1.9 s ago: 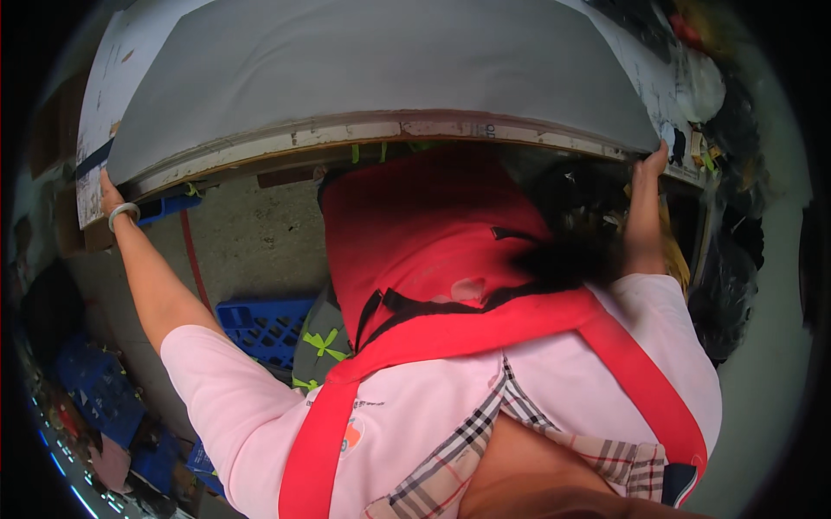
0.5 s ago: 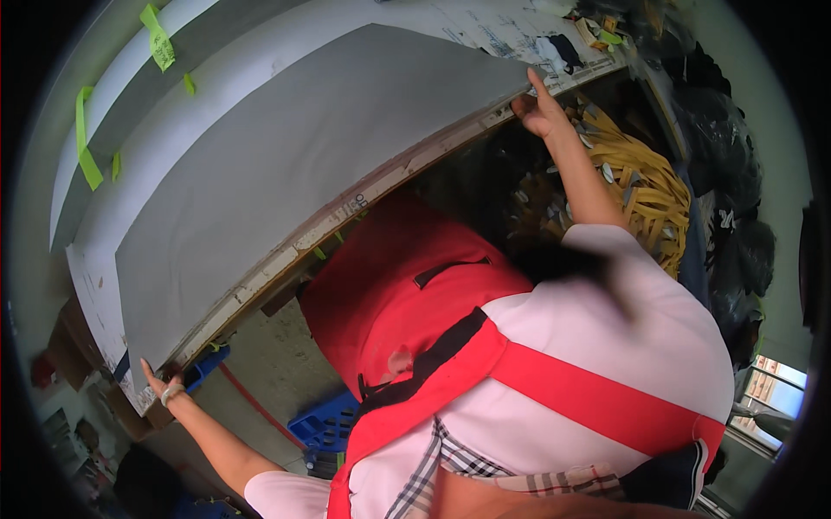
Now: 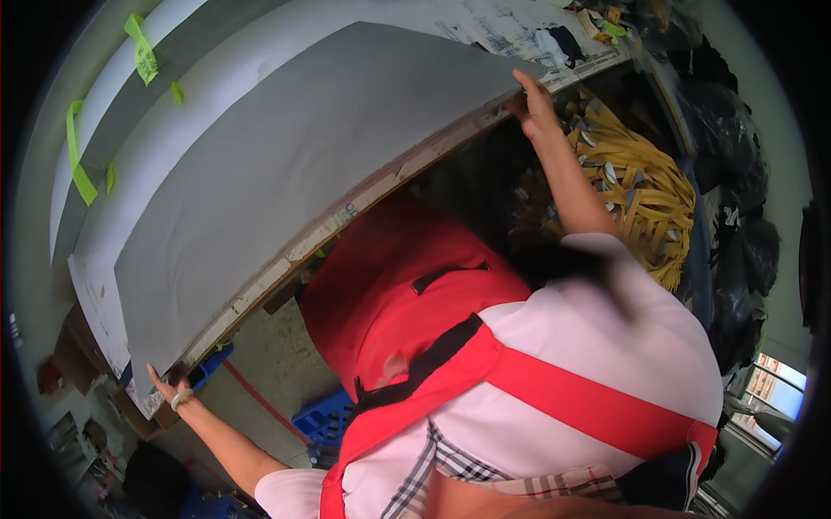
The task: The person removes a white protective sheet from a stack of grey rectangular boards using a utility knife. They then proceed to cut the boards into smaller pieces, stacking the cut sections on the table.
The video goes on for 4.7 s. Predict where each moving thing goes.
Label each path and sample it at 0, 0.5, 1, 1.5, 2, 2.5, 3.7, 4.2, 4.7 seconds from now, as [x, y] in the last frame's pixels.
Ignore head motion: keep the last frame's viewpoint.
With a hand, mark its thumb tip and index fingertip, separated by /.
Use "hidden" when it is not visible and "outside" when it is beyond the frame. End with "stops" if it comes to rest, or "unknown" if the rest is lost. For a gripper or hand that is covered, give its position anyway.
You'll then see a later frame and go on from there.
stack of long grey sheets: [305, 169] [322, 156] [305, 159] [310, 143] [289, 133] [288, 150] [275, 179] [275, 185] [275, 186]
left hand: [145, 365]/[157, 356] [152, 363]/[161, 353] [161, 344]/[170, 336] [164, 340]/[171, 333] [160, 326]/[167, 369] [151, 348]/[158, 378] [143, 366]/[157, 372] [144, 366]/[158, 368] [144, 363]/[154, 366]
right hand: [514, 73]/[518, 74] [539, 67]/[545, 70] [554, 61]/[552, 65] [551, 53]/[548, 56] [566, 49]/[559, 51] [561, 50]/[555, 53] [354, 189]/[337, 186] [344, 193]/[328, 191] [332, 196]/[317, 190]

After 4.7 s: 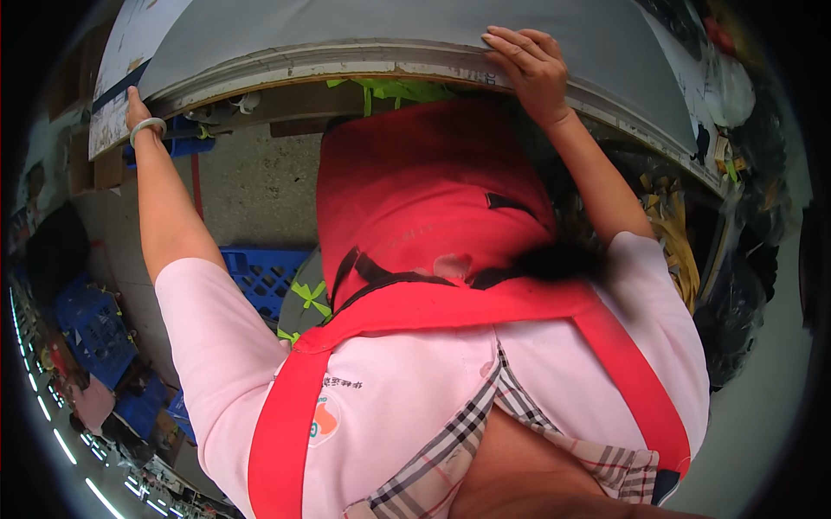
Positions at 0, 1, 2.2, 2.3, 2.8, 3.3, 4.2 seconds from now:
stack of long grey sheets: [409, 18] [422, 11] [479, 10] stops
large metal bulldog clip: hidden hidden [678, 21] [678, 21] [677, 30] [681, 29] outside
left hand: [133, 86]/[139, 99] [137, 87]/[144, 100] [133, 96]/[146, 99] [134, 96]/[149, 100] [132, 104]/[147, 102] [131, 109]/[146, 107] [145, 114]/[151, 110]
right hand: [493, 53]/[491, 37] [552, 55]/[556, 38] [674, 77]/[675, 76] [668, 51]/[666, 53] [687, 29]/[679, 37] [677, 35]/[674, 34] outside

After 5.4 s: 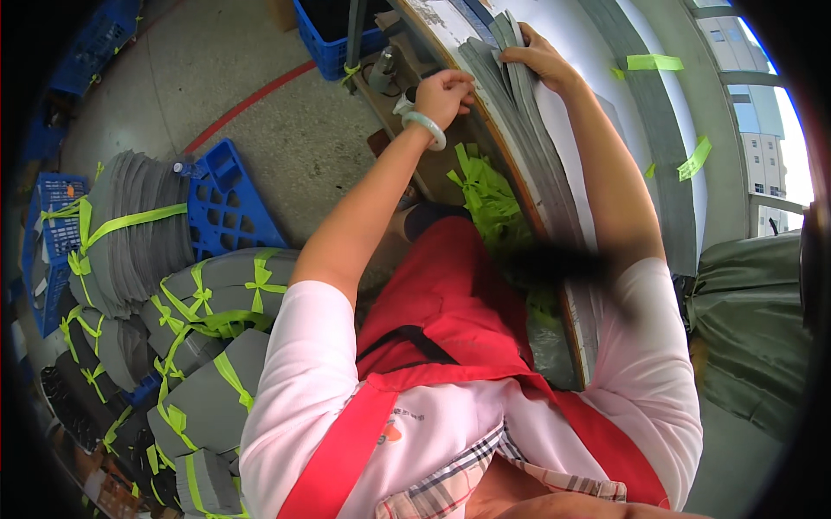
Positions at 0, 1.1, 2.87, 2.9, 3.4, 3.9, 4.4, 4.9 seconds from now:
left hand: [469, 83]/[474, 80] [500, 63]/[498, 53] [517, 61]/[521, 48] [508, 55]/[512, 44] [475, 46]/[476, 32] [470, 44]/[474, 29] [508, 52]/[499, 40] [499, 56]/[496, 37]
right hand: [502, 54]/[502, 33] [524, 47]/[518, 34] [536, 38]/[526, 33] [534, 36]/[524, 30] [541, 41]/[531, 31] [548, 43]/[537, 34] [548, 40]/[535, 33] [542, 39]/[529, 29]

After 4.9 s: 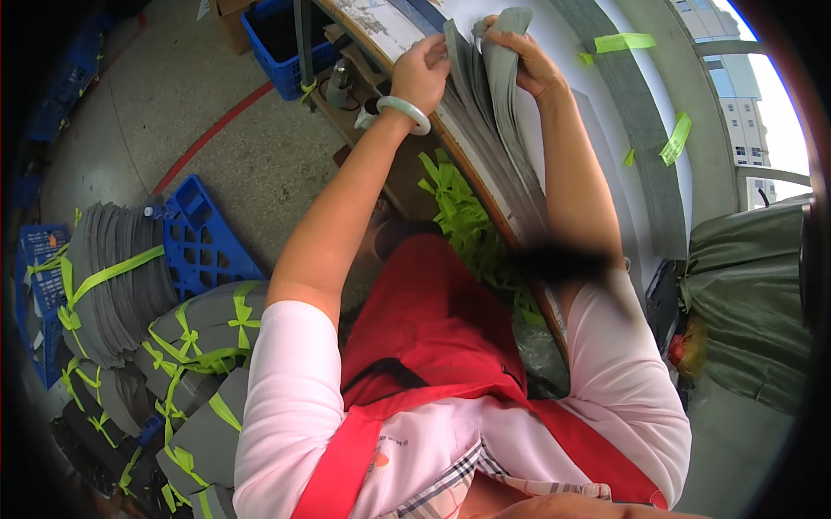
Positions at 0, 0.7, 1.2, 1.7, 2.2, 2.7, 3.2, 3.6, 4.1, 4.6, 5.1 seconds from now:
stack of long grey sheets: [532, 182] [538, 196] [549, 204] [544, 200] [537, 202] [539, 195] [540, 189] [554, 195] [565, 207] [562, 197] [555, 185]
large metal bulldog clip: hidden [615, 260] [615, 260] [615, 260] [615, 260] [615, 260] [615, 260] [615, 260] [605, 261] [603, 222] [600, 96]
left hand: [449, 59]/[444, 37] [457, 33]/[460, 20] [439, 35]/[434, 26] [432, 46]/[432, 29] [447, 33]/[440, 27] [447, 40]/[442, 32] [452, 53]/[446, 41] [463, 28]/[470, 42] [471, 45]/[460, 46] [463, 44]/[452, 50] [455, 45]/[446, 42]
right hand: [495, 32]/[480, 24] [494, 77]/[523, 31] [512, 72]/[541, 48] [501, 72]/[518, 38] [468, 85]/[476, 67] [485, 80]/[486, 63] [489, 82]/[489, 64] [498, 112]/[513, 76] [609, 262]/[610, 263] [611, 228]/[610, 207] [599, 75]/[592, 75]

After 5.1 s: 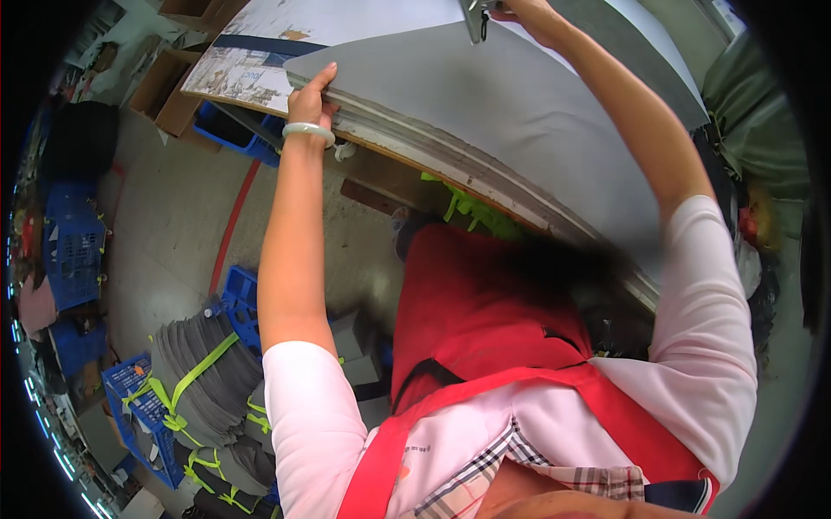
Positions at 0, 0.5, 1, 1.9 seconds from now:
stack of long grey sheets: [513, 123] [506, 129] [525, 141] [511, 133]
large metal bulldog clip: [476, 14] hidden hidden [453, 40]
right hand: outside [500, 7]/[501, 19] [513, 27]/[512, 33] [469, 12]/[468, 10]

